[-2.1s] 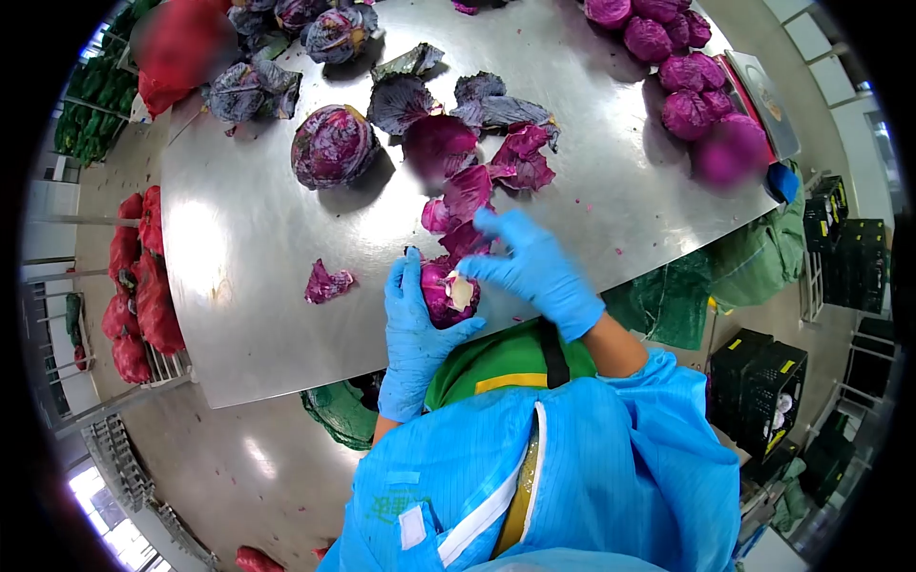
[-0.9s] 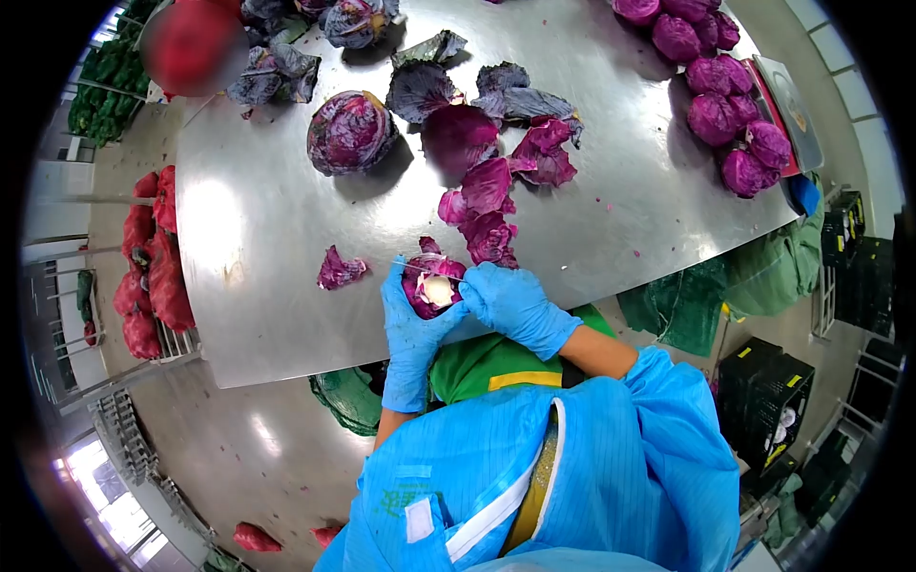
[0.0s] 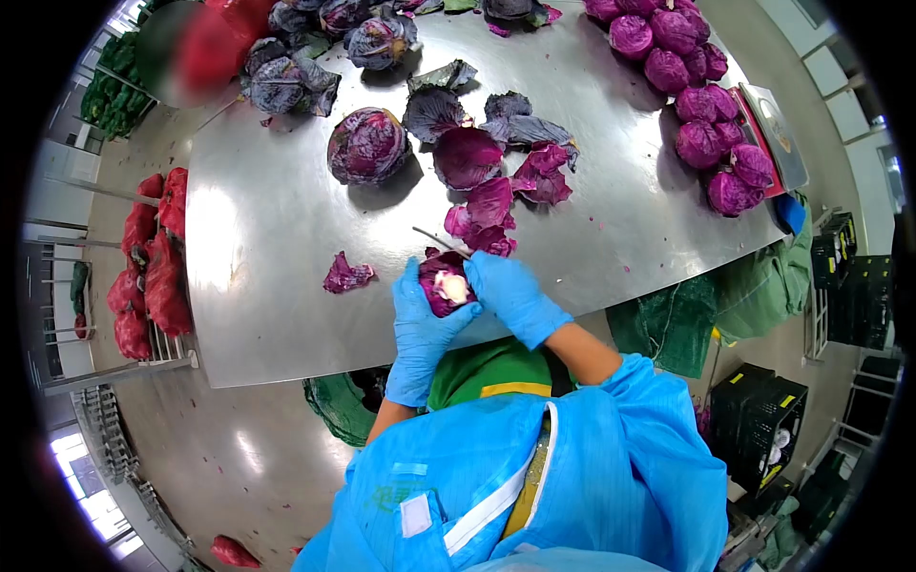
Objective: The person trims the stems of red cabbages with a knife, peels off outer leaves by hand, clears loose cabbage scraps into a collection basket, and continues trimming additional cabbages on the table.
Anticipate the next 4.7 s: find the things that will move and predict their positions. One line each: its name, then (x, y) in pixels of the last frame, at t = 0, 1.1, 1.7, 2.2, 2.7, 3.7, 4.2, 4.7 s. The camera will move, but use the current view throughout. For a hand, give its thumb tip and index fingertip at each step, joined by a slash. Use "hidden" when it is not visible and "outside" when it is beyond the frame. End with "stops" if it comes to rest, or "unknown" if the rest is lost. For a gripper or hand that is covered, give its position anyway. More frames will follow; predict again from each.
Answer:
small red cabbage: (445, 283) (441, 312) (442, 289) (442, 285) (448, 288) (435, 298) (445, 287) (447, 300)
curved knife: (449, 247) (462, 264) (451, 287) (447, 280) (455, 240) (484, 216) (455, 242) (462, 195)
left hand: (479, 310)/(410, 263) (461, 329)/(413, 283) (471, 312)/(406, 263) (475, 305)/(408, 266) (477, 305)/(410, 268) (438, 305)/(407, 271) (445, 287)/(416, 255) (449, 314)/(417, 257)
right hand: (468, 270)/(476, 266) (485, 290)/(487, 285) (469, 309)/(478, 302) (480, 293)/(489, 290) (465, 269)/(472, 243) (476, 270)/(489, 220) (455, 276)/(457, 254) (457, 223)/(461, 228)

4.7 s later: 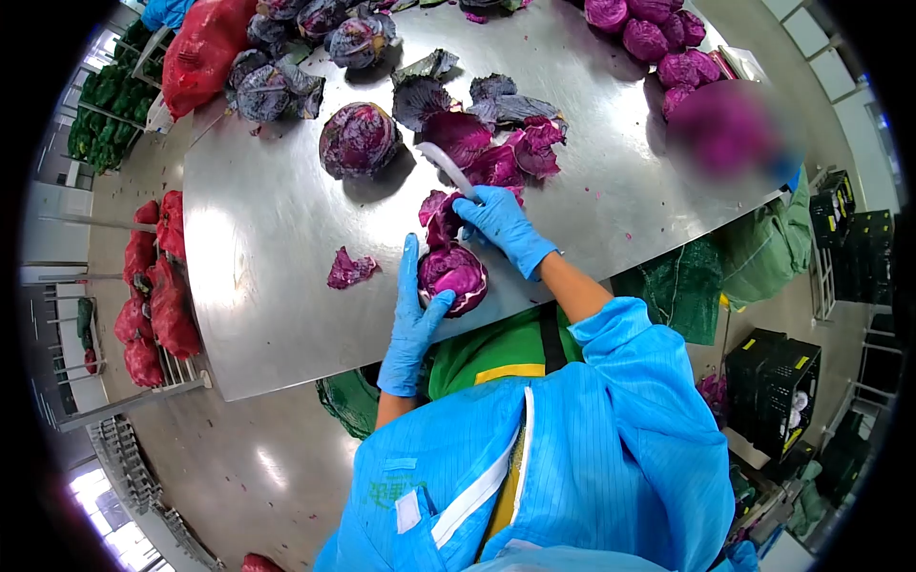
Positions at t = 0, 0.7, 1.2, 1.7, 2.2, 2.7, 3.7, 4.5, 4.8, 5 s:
small red cabbage: (451, 279) (452, 289) (451, 296) (429, 296) (448, 297) (428, 288) (434, 290) (439, 290) (415, 292) (439, 265)
curved knife: (455, 176) (427, 250) (438, 253) (449, 256) (455, 262) (462, 268) (457, 259) (457, 257) (515, 181) (465, 228)
pile of loose purple cabbage leaves: (501, 162) (501, 162) (497, 166) (520, 161) stops
left hand: (454, 293)/(417, 240) (485, 303)/(428, 251) (468, 307)/(427, 272) (442, 300)/(402, 269) (470, 320)/(425, 265) (437, 281)/(396, 272) (445, 284)/(401, 276) (455, 290)/(406, 278) (375, 296)/(399, 272) (401, 269)/(446, 268)
right hand: (454, 204)/(458, 210) (438, 292)/(444, 253) (485, 209)/(493, 204) (451, 305)/(457, 271) (465, 254)/(475, 248) (453, 296)/(452, 255) (465, 293)/(459, 258) (470, 279)/(468, 263) (520, 206)/(524, 176) (459, 261)/(457, 236)

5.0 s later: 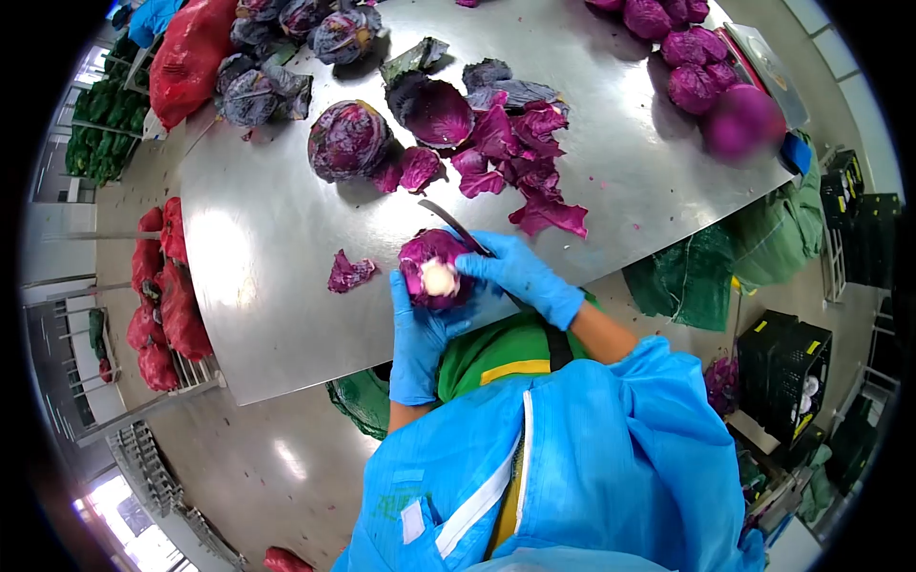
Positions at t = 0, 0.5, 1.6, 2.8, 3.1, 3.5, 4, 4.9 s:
small red cabbage: (437, 269) (439, 272) (441, 267) (436, 282) (429, 297) (433, 274) (447, 278) (437, 292)
curved knife: (461, 230) (467, 230) (446, 259) (457, 250) (490, 160) (457, 233) (467, 258) (495, 228)
left hand: (397, 274)/(445, 269) (468, 303)/(408, 237) (471, 288)/(411, 243) (456, 306)/(406, 262) (435, 315)/(402, 269) (460, 292)/(405, 253) (470, 298)/(425, 254) (464, 311)/(410, 280)
right hand: (455, 267)/(454, 237) (453, 263)/(461, 245) (468, 280)/(480, 271) (447, 257)/(445, 233) (482, 186)/(506, 150) (452, 275)/(460, 240) (475, 283)/(466, 242) (491, 259)/(495, 231)

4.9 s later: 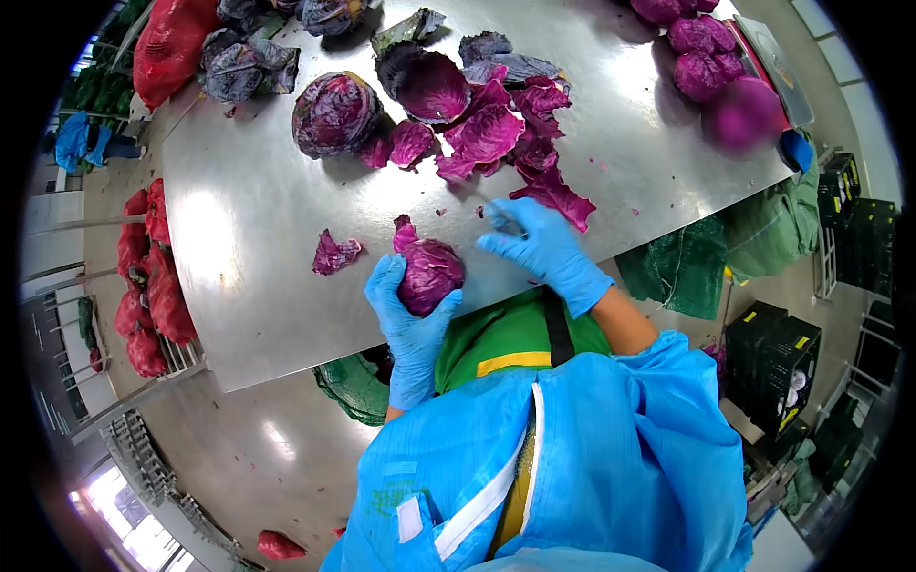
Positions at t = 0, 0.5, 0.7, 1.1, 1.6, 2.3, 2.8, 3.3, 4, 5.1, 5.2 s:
small red cabbage: (428, 276) (428, 274) (421, 272) (420, 270) (422, 269) (414, 290) (417, 262) (409, 269) (414, 253) (405, 257) (405, 255)
curved knife: (491, 209) (480, 197) (457, 222) (419, 253) (436, 248) (447, 230) (456, 217) (473, 181) (433, 267) (416, 281) (416, 286)
left hand: (456, 296)/(399, 263) (456, 289)/(397, 261) (448, 287)/(386, 264) (455, 282)/(396, 257) (453, 281)/(393, 261) (441, 310)/(376, 282) (445, 287)/(368, 252) (403, 263)/(392, 230) (365, 252)/(406, 229) (364, 267)/(403, 235) (364, 268)/(400, 235)
right hand: (486, 242)/(491, 212) (492, 223)/(498, 196) (469, 251)/(478, 207) (447, 269)/(447, 232) (448, 269)/(441, 225) (485, 248)/(475, 235) (431, 247)/(446, 230) (451, 202)/(447, 213) (444, 284)/(437, 200) (432, 280)/(419, 223) (437, 278)/(425, 231)

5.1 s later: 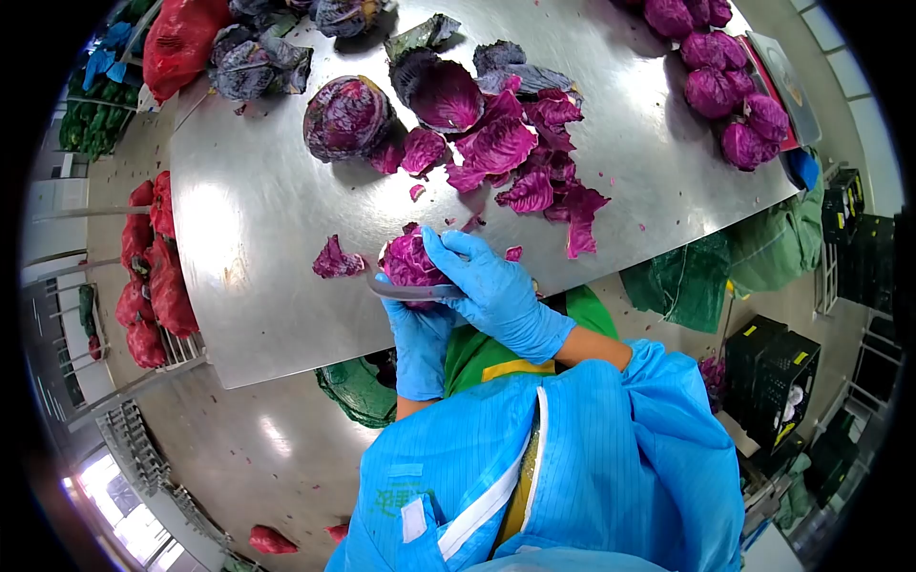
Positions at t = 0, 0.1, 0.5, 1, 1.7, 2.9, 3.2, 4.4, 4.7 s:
curved knife: (425, 292) (425, 297) (457, 261) (419, 242) (435, 224) (431, 241) (421, 241) (394, 263) (453, 188)
left hand: (372, 275)/(412, 243) (373, 276)/(409, 243) (370, 278)/(387, 249) (424, 297)/(374, 251) (408, 269)/(388, 238) (447, 312)/(392, 257) (441, 308)/(391, 248) (425, 297)/(363, 255) (427, 298)/(369, 251)
right hand: (441, 291)/(430, 235) (445, 289)/(436, 242) (451, 304)/(451, 293) (429, 290)/(421, 242) (437, 283)/(419, 225) (446, 288)/(431, 235) (442, 276)/(420, 233) (431, 251)/(407, 223) (455, 210)/(447, 170)

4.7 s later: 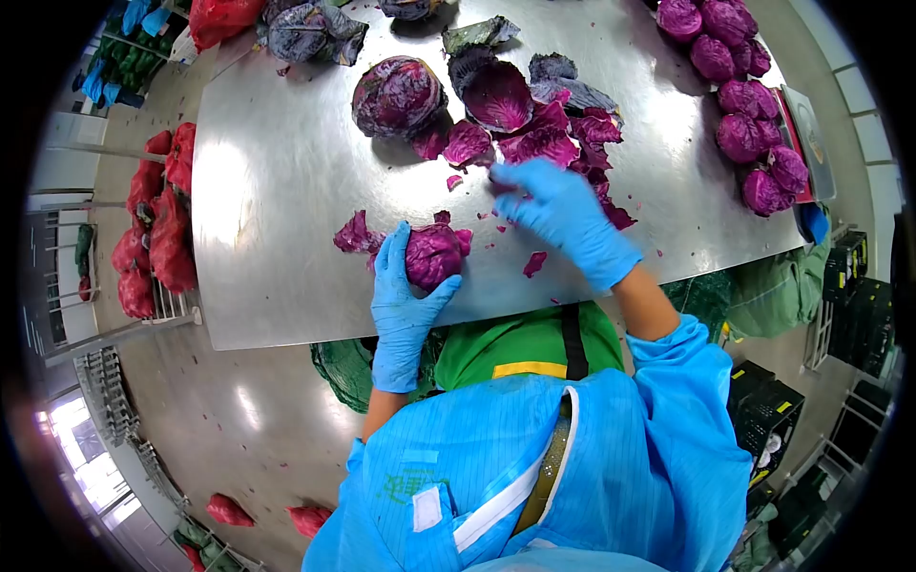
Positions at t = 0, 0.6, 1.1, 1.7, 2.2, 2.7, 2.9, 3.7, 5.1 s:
small red cabbage: (434, 256) (424, 246) (435, 248) (433, 257) (440, 262) (430, 272) (434, 271) (445, 278) (433, 305)
curved knife: (501, 182) (469, 219) (496, 220) (486, 187) (472, 216) (507, 198) (491, 238) (470, 234) (498, 197)
left hand: (452, 286)/(404, 229) (408, 271)/(396, 232) (457, 280)/(402, 218) (466, 288)/(391, 220) (468, 291)/(402, 227) (458, 304)/(389, 237) (459, 313)/(396, 233) (466, 302)/(411, 247) (441, 321)/(420, 260)
right hand: (500, 204)/(498, 164) (447, 270)/(461, 226) (471, 252)/(468, 223) (487, 217)/(493, 181) (455, 232)/(458, 231) (495, 221)/(492, 208) (468, 246)/(456, 235) (485, 259)/(481, 222) (516, 203)/(524, 185)

